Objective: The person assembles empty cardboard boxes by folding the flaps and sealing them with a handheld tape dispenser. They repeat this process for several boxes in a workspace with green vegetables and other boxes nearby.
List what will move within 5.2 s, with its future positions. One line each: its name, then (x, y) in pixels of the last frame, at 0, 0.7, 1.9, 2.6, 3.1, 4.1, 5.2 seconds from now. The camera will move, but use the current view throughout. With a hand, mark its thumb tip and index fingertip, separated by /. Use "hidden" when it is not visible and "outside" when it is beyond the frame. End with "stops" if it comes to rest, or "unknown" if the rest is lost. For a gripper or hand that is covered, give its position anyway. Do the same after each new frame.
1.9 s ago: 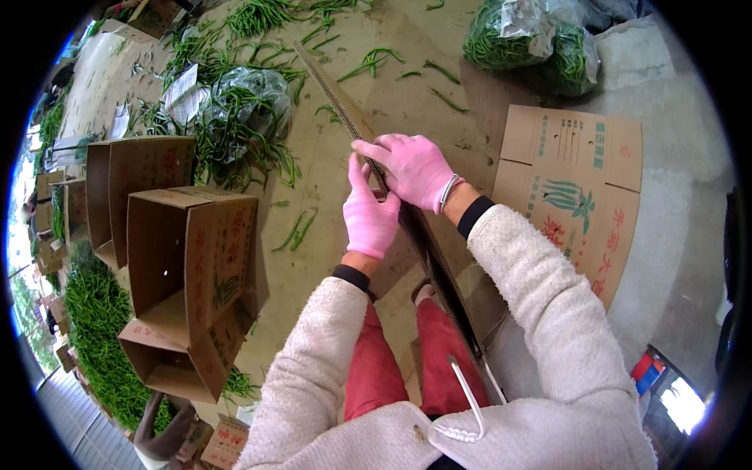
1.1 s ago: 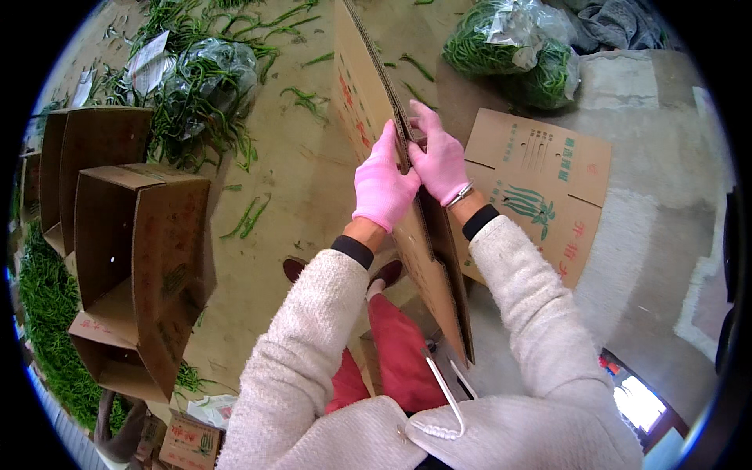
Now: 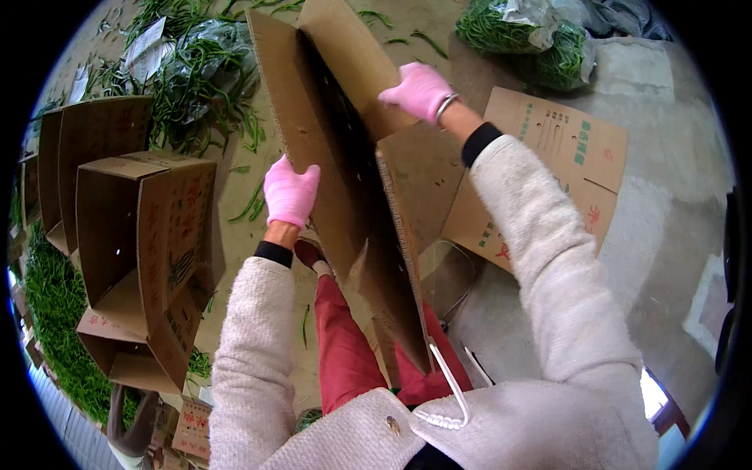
brown cardboard box: (350, 176) (418, 170) (452, 152) (460, 122) (470, 127) (437, 143) (453, 193)
left hand: (313, 164)/(302, 158) (298, 129)/(292, 91) (439, 141)/(457, 119) (465, 107)/(479, 92) (478, 138)/(481, 97) (477, 92)/(490, 59) (380, 128)/(360, 94)
right hand: (378, 97)/(401, 88) (535, 94)/(537, 84) (502, 159)/(507, 139) (445, 136)/(486, 131) (450, 144)/(479, 131) (404, 245)/(395, 257) (507, 206)/(528, 215)

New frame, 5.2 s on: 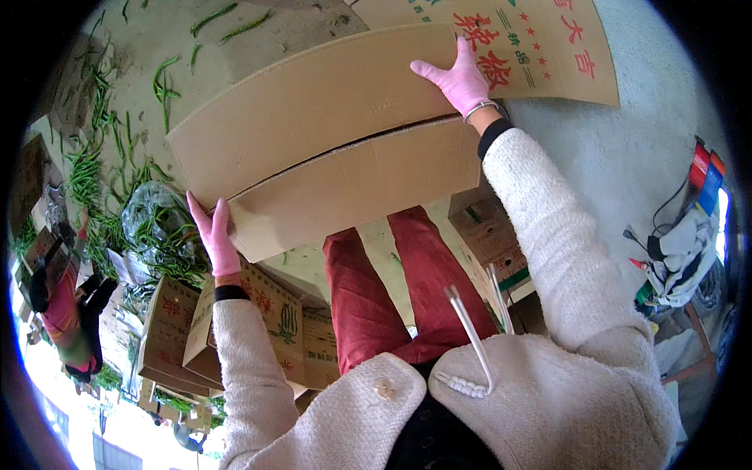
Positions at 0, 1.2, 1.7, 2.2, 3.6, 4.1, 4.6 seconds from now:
brown cardboard box: (329, 147) (367, 133) (351, 131) (330, 131) (278, 156) stops
orange and blue tape dispenser: (709, 176) (709, 176) (694, 165) (695, 170) (364, 142) stops
left hand: (223, 199)/(193, 191) (324, 131)/(303, 100) (312, 130)/(293, 102) (312, 130)/(289, 101) (286, 167)/(307, 146) (290, 152)/(314, 138) (289, 157)/(294, 152)
right hand: (411, 66)/(459, 36) (443, 97)/(472, 78) (703, 170)/(707, 179) (699, 165)/(694, 169) (377, 170)/(374, 133) (381, 169)/(371, 134) (376, 174)/(367, 137)

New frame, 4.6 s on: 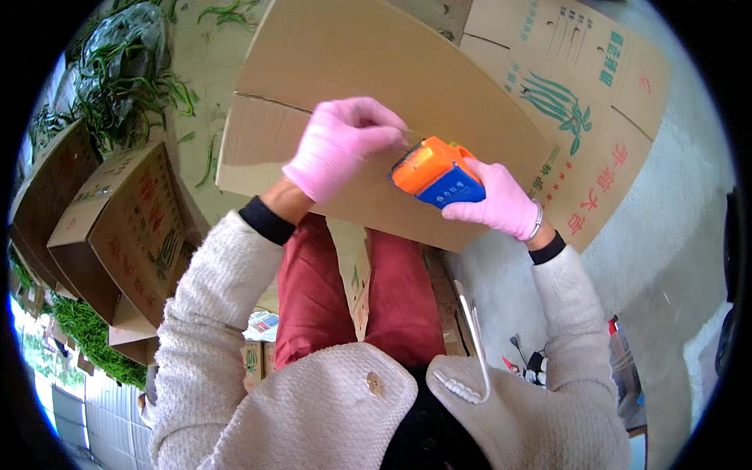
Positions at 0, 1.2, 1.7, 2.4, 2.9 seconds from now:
brown cardboard box: (382, 117) (329, 104) (346, 104) (368, 124) (415, 148)
orange and blue tape dispenser: (438, 174) (453, 172) (453, 173) (434, 164) (450, 195)
left hand: (397, 133)/(398, 131) (219, 69)/(222, 68) (275, 72)/(225, 44) (268, 27)/outside (322, 48)/outside
right hand: (445, 214)/(448, 174) (447, 205)/(454, 170) (444, 204)/(456, 173) (434, 200)/(447, 170) (462, 227)/(473, 204)

